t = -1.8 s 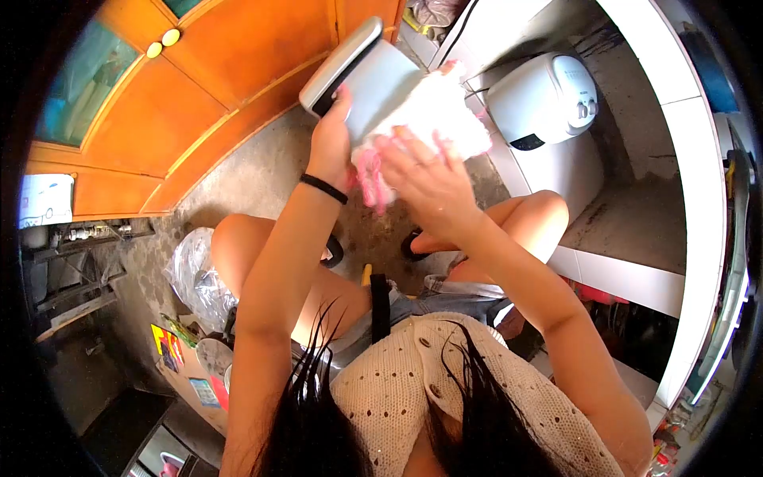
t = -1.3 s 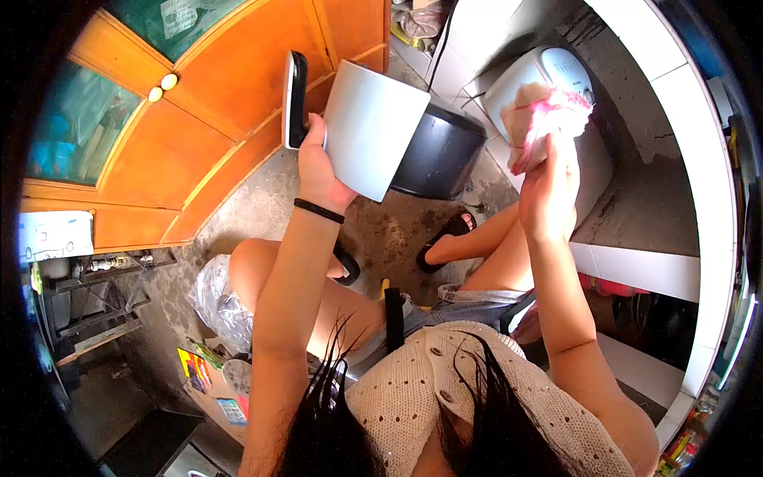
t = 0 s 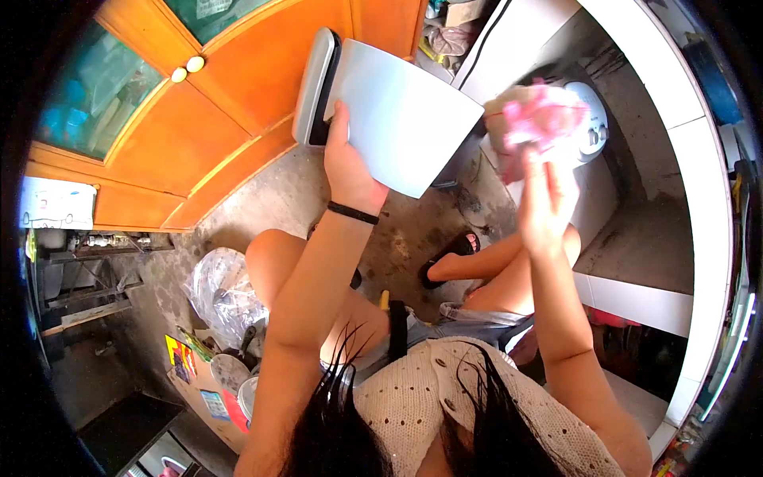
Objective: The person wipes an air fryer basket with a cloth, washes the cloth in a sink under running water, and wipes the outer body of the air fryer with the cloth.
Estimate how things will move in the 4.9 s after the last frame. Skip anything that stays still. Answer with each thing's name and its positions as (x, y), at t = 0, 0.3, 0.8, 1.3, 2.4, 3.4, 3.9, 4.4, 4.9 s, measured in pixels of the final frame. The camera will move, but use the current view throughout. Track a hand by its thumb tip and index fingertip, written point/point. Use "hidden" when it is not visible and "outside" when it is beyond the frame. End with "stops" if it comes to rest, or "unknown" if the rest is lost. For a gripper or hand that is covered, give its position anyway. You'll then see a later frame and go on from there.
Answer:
light blue air fryer basket: (396, 117) (355, 120) (357, 152) (349, 135) (357, 168) (449, 203) (540, 168) (391, 96) (300, 193)
pink and white cloth: (536, 122) (417, 142) (488, 102) (408, 149) (414, 191) (470, 160) (550, 174) (515, 128) (494, 132)
left hand: (340, 103)/(371, 88) (345, 108)/(372, 94) (337, 111)/(364, 99) (356, 117)/(374, 109) (359, 124)/(378, 123) (384, 144)/(405, 140) (395, 172)/(392, 129) (329, 156)/(343, 132) (313, 233)/(312, 222)
right hand: (526, 150)/(517, 126) (430, 148)/(457, 110) (512, 83)/(499, 80) (428, 184)/(395, 168) (434, 241)/(413, 213) (472, 198)/(464, 175) (574, 162)/(568, 147) (543, 113)/(533, 101) (519, 120)/(512, 112)

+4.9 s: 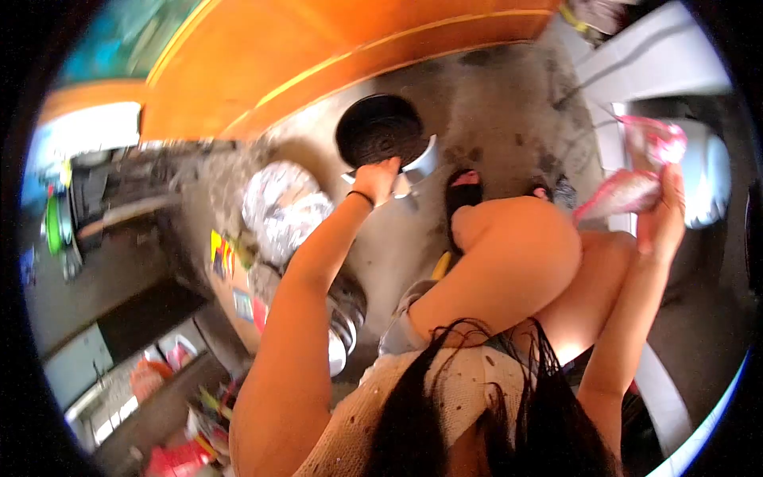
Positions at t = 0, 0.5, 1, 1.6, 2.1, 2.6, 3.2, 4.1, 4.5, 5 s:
light blue air fryer basket: (385, 138) (274, 209) (265, 254) (276, 254) stops
pink and white cloth: (638, 165) (627, 140) (630, 135) (628, 141) (663, 188) (649, 281) (657, 226) (654, 199) (663, 210) hidden
light blue air fryer body: (696, 176) (696, 176) (696, 176) (696, 176) (696, 176) (696, 176) (700, 183) (700, 164) (699, 177) (702, 236)
left hand: (390, 182)/(392, 169) (285, 246)/(278, 237) (279, 276)/(269, 268) (295, 265)/(280, 263) (306, 262)/(279, 263) (570, 170)/(569, 135) (658, 236)/(658, 214) (668, 238)/(667, 217) (671, 233)/(670, 213) (684, 221)/(675, 187)
right hand: (671, 171)/(665, 154) (659, 136)/(650, 122) (661, 127)/(653, 116) (656, 129)/(648, 118) (701, 185)/(698, 169) (674, 277)/(672, 271) (703, 234)/(682, 210) (711, 221)/(700, 193) (714, 217)/(707, 192) (699, 276)/(692, 255)

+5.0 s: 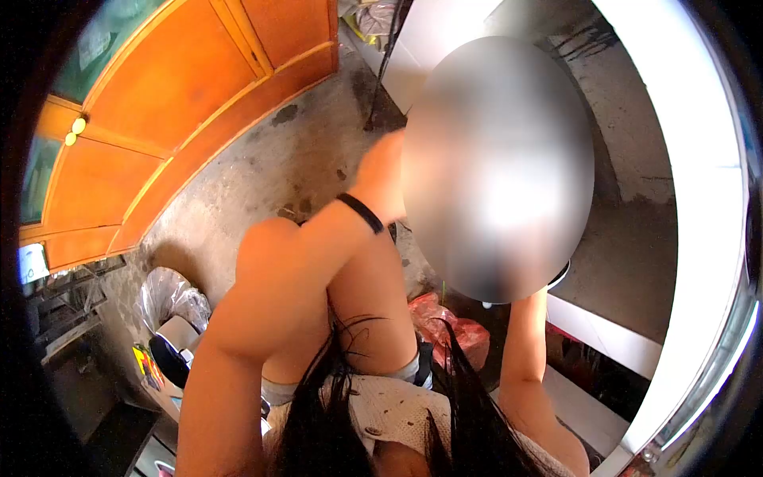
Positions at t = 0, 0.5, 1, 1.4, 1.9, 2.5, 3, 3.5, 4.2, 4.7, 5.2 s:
pink and white cloth: hidden hidden hidden (399, 454) (154, 420) (291, 294) (433, 287) (318, 261) (222, 242) (217, 236) (226, 232)
light blue air fryer body: (498, 173) (424, 420) (216, 386) (233, 350) (143, 353) (176, 193) (148, 307) (148, 307) (130, 271) (151, 252) (153, 250)
left hand: (465, 172)/(442, 145) (238, 444)/(156, 298) (166, 425)/(110, 391) (138, 377)/(117, 368) (206, 413)/(173, 426) (217, 321)/(189, 307) (199, 366)/(200, 362) (204, 371)/(204, 369) (123, 301)/(126, 299) (131, 285)/(133, 285) (134, 282)/(128, 285)
right hand: (553, 210)/(540, 194) (492, 458)/(503, 358) (268, 437)/(249, 358) outside/(470, 417) (219, 465)/(178, 446) (340, 246)/(298, 216) (480, 243)/(465, 221) (305, 200)/(285, 166) (203, 218)/(209, 227) (200, 206)/(199, 225) (202, 198)/(206, 215)

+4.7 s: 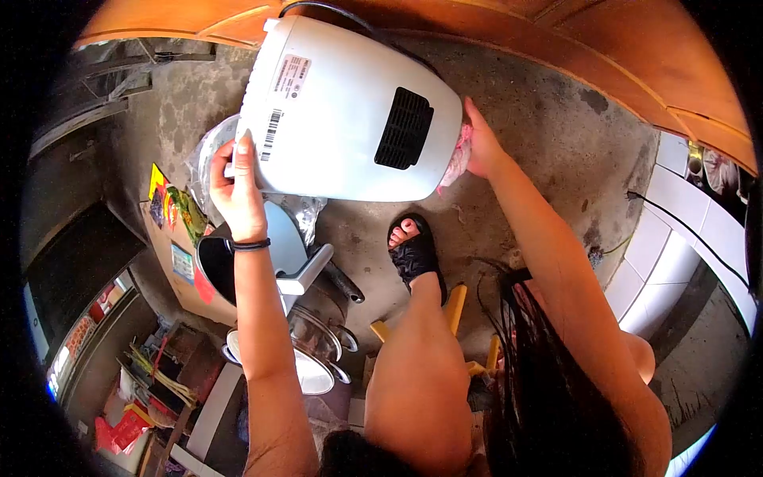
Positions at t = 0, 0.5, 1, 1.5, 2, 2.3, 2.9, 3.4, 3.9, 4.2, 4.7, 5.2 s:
pink and white cloth: (457, 162) (507, 198) (561, 245) (610, 295) (546, 252) (490, 230) (419, 174) (401, 190) (419, 189) (549, 140) (513, 210) (547, 206)
light blue air fryer body: (348, 113) (382, 132) (563, 219) (539, 197) (484, 189) (448, 169) (433, 185) (447, 182) (463, 188) (463, 185) (462, 183) (472, 186)
left hand: (241, 144)/(241, 140) (322, 214)/(267, 183) (512, 276)/(490, 231) (451, 191)/(454, 178) (386, 170)/(398, 171) (353, 181)/(376, 172) (416, 247)/(355, 189) (368, 235)/(351, 186) (381, 221)/(360, 178) (394, 216)/(367, 178) (425, 202)/(405, 160) (486, 215)/(487, 174)
right hand: (464, 101)/(429, 115) (525, 129)/(476, 130) (663, 271)/(644, 254) (616, 242)/(627, 231) (503, 248)/(568, 192) (456, 226)/(501, 164) (444, 158)/(428, 118) (416, 177)/(401, 146) (414, 198)/(406, 169) (540, 151)/(536, 129) (521, 249)/(504, 238) (554, 216)/(564, 187)

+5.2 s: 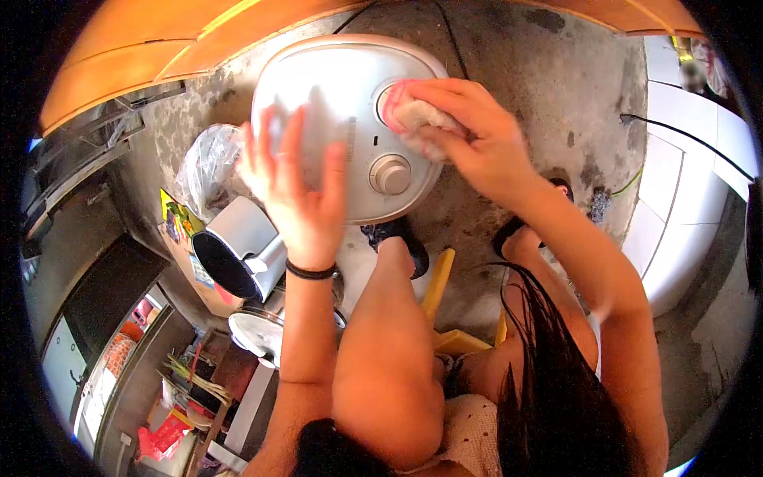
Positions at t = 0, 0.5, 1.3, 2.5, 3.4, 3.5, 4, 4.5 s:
pink and white cloth: (417, 117) (508, 56) (427, 163) (406, 196) (426, 171) (433, 117) (448, 94) (393, 32)
left hand: (334, 147)/(301, 107) (364, 167)/(327, 120) (375, 218)/(273, 142) (306, 233)/(261, 153) (337, 212)/(266, 152) (355, 200)/(274, 148) stops
right hand: (440, 128)/(425, 87) (507, 26)/(501, 7) (431, 187)/(416, 148) (387, 257)/(361, 238) (424, 211)/(408, 178) (420, 164)/(418, 117) (435, 149)/(432, 97) (403, 79)/(364, 57)

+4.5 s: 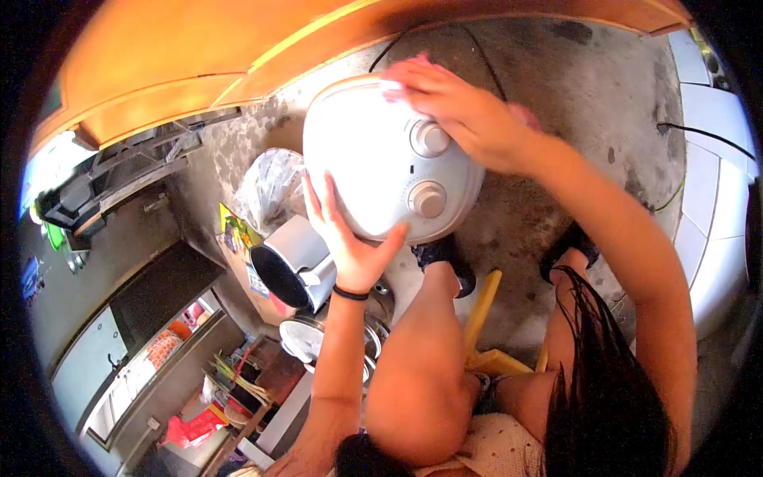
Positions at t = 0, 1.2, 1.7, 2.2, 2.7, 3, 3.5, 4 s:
pink and white cloth: (415, 74) (475, 83) (348, 96) (281, 129) (310, 235) (457, 227) (413, 346) (388, 276)
left hand: (400, 225)/(325, 176) (399, 227)/(321, 177) (394, 226)/(316, 180) (350, 240)/(318, 210) (314, 275)/(306, 246) (331, 289)/(314, 264) (361, 350)/(373, 320) (370, 273)/(370, 253)
right hand: (428, 117)/(392, 99) (452, 43)/(454, 26) (358, 115)/(343, 97) (297, 131)/(285, 113) (326, 249)/(309, 236) (457, 251)/(432, 240) (385, 345)/(385, 306) (389, 263)/(387, 253)

